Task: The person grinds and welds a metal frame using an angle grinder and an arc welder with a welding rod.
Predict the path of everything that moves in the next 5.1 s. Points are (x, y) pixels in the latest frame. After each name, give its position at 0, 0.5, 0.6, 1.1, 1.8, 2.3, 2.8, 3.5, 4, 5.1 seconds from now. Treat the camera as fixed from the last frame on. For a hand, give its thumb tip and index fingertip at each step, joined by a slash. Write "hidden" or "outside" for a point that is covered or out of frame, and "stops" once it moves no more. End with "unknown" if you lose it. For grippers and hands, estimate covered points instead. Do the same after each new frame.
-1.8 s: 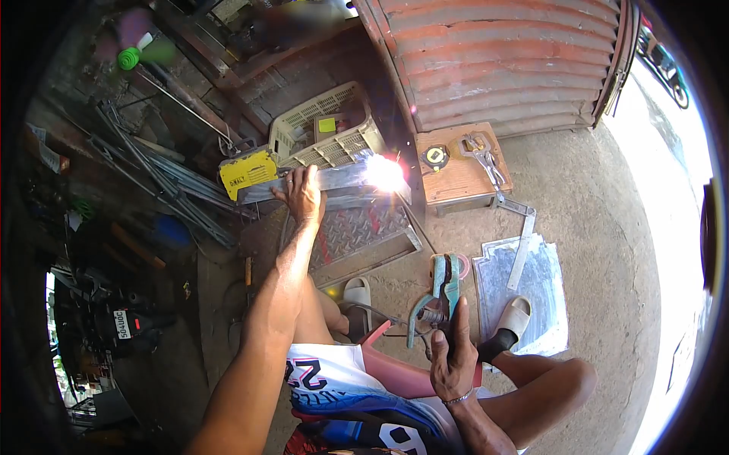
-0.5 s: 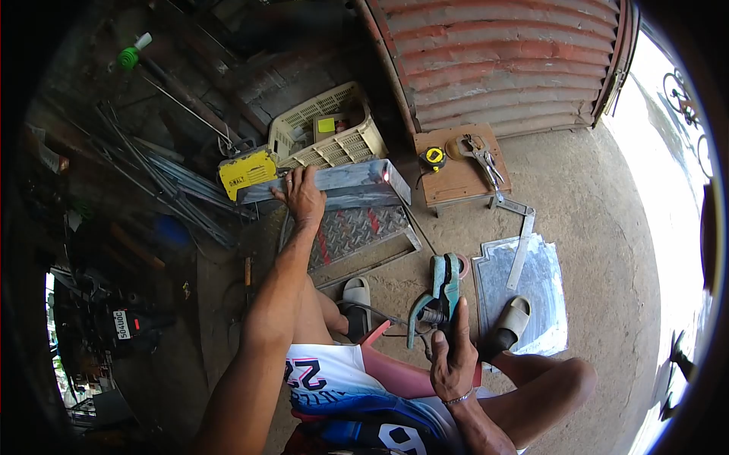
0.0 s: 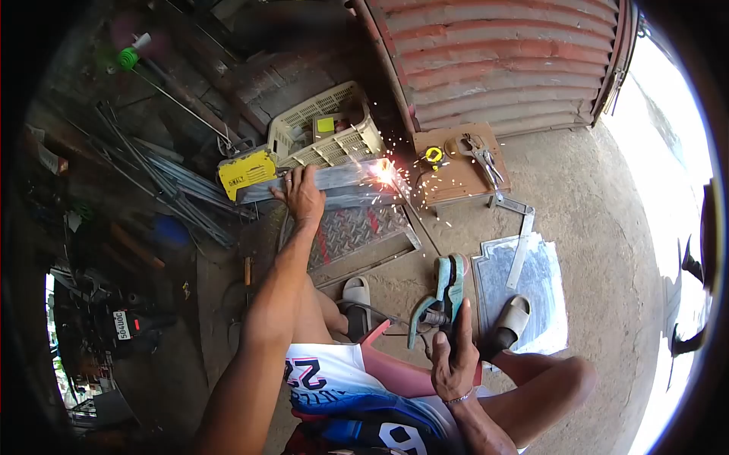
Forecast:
gray sheet metal frame: (328, 184) (329, 186) (329, 185) (331, 187) (330, 192) (333, 175) (334, 173) (319, 180) (314, 207) (329, 202)
teal electrode holder with welding rod: (450, 299) (541, 276) (544, 273) (538, 272) (550, 269) (545, 279) stops
angle grinder: hidden (447, 290) (447, 290) (447, 290) (447, 290) (447, 290) (450, 288) (453, 292) (505, 283) (448, 232)
left hand: (317, 189)/(312, 169) (317, 190)/(313, 169) (317, 190)/(313, 168) (316, 194)/(313, 173) (315, 199)/(316, 179) (316, 179)/(319, 157) (317, 175)/(322, 153) (319, 178)/(320, 158) (310, 187)/(317, 175) (317, 193)/(316, 183)
right hand: (441, 336)/(466, 301) (523, 297)/(549, 281) (526, 292)/(553, 276) (529, 285)/(550, 272) (541, 286)/(555, 273) (536, 296)/(546, 288) (435, 292)/(453, 296) (463, 279)/(447, 293) (517, 268)/(497, 242) (449, 217)/(444, 228)

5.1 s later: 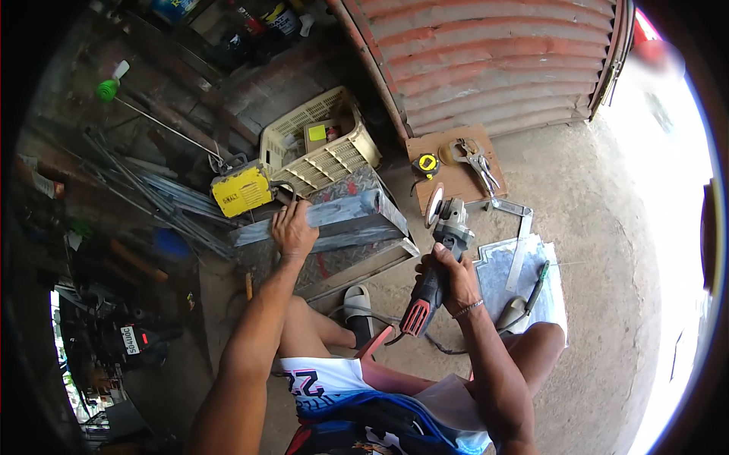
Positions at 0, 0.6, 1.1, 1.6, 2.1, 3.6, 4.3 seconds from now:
angle grinder: (439, 264) (458, 277) (448, 282) (420, 267) (418, 263) (415, 251) (412, 247)
left hand: (310, 216)/(307, 207) (309, 220)/(307, 208) (309, 238)/(308, 225) (311, 237)/(310, 224) (311, 229)/(310, 219) (312, 225)/(310, 215) (312, 222)/(309, 212)
right hand: (440, 243)/(436, 251) (463, 247)/(459, 257) (449, 255)/(447, 267) (414, 239)/(411, 258) (409, 236)/(410, 251) (404, 228)/(413, 244) (403, 225)/(415, 235)

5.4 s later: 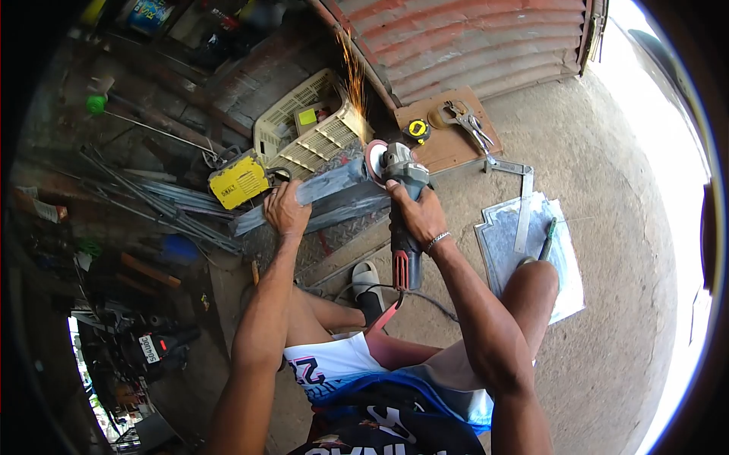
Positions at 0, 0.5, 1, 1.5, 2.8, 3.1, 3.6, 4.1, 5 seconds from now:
gray sheet metal frame: (313, 200) (314, 199) (315, 199) (314, 198) (314, 199) (314, 198) (311, 211) (309, 196) (330, 225)
angle grinder: (406, 209) (406, 211) (407, 211) (409, 221) (409, 220) (416, 217) (413, 252) (407, 249) (397, 248)
left hand: (304, 195)/(300, 185) (304, 195)/(299, 185) (304, 194)/(299, 183) (304, 193)/(300, 185) (303, 195)/(299, 187) (301, 194)/(297, 183) (313, 217)/(307, 189) (301, 196)/(290, 182) (330, 242)/(327, 203)
right hand: (390, 185)/(405, 198) (390, 189)/(408, 200) (390, 191)/(409, 202) (402, 190)/(406, 210) (396, 194)/(407, 214) (397, 197)/(417, 208) (390, 255)/(424, 239) (385, 249)/(410, 235) (375, 264)/(411, 247)

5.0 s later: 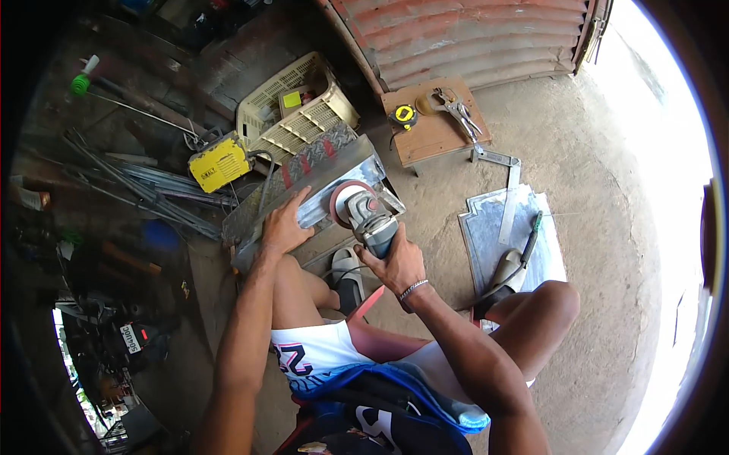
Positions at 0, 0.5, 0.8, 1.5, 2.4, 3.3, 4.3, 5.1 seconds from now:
angle grinder: (379, 233) (387, 225) (390, 222) (386, 213) (383, 233) (415, 219) stops
right hand: (357, 250)/(394, 233) (365, 240)/(404, 224) (365, 234)/(404, 220) (360, 225)/(403, 208) (363, 248)/(401, 233) (388, 214)/(424, 212) (385, 218)/(423, 217) (388, 232)/(429, 226)

